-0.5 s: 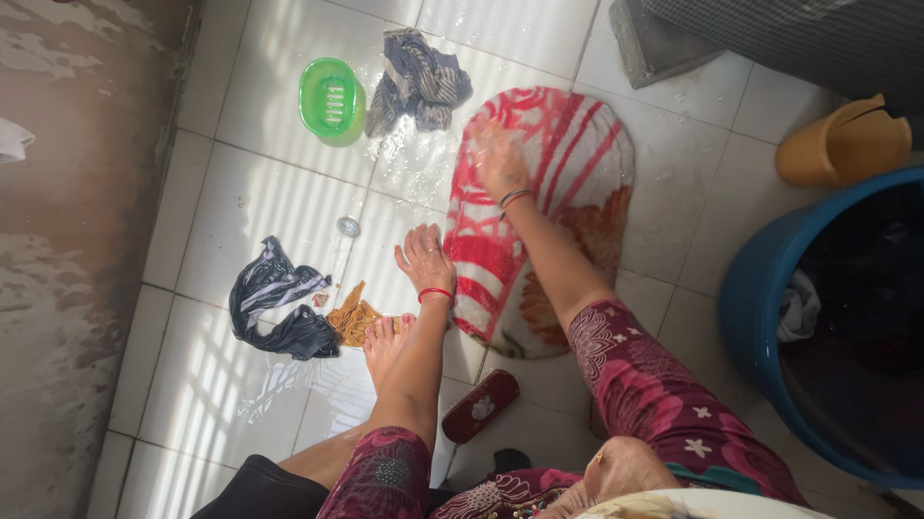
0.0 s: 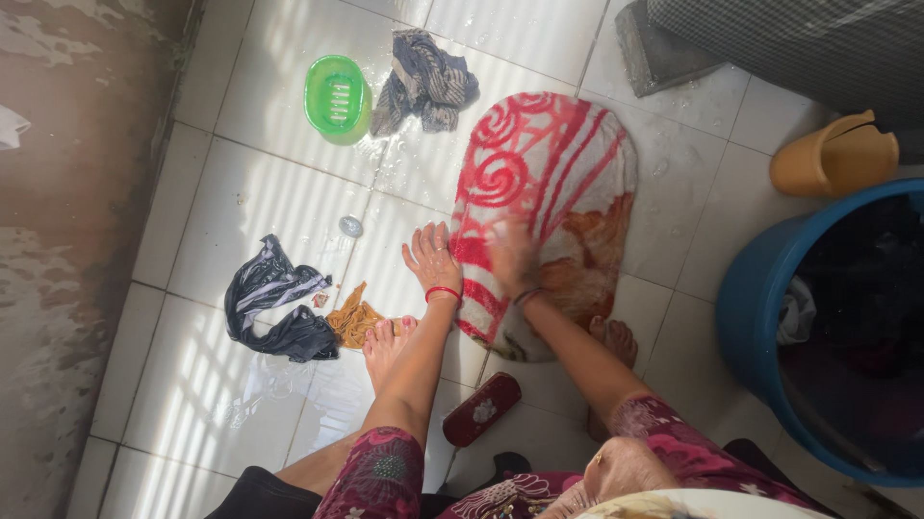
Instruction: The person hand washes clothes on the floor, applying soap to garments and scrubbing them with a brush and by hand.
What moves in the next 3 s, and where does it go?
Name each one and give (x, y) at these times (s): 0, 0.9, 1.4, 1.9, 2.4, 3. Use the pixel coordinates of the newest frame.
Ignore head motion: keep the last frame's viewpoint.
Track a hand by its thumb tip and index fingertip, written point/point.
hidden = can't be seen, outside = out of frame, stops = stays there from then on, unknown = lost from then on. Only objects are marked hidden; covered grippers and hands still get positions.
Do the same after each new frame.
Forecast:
left hand: (446, 251)/(442, 224) (452, 251)/(447, 224) (524, 239)/(519, 205) (541, 225)/(542, 189) (544, 156)/(545, 121) (536, 194)/(544, 166)
right hand: (501, 228)/(504, 210) (478, 243)/(475, 224) (590, 150)/(598, 127) (576, 234)/(567, 216) (570, 329)/(555, 321) (580, 207)/(574, 192)

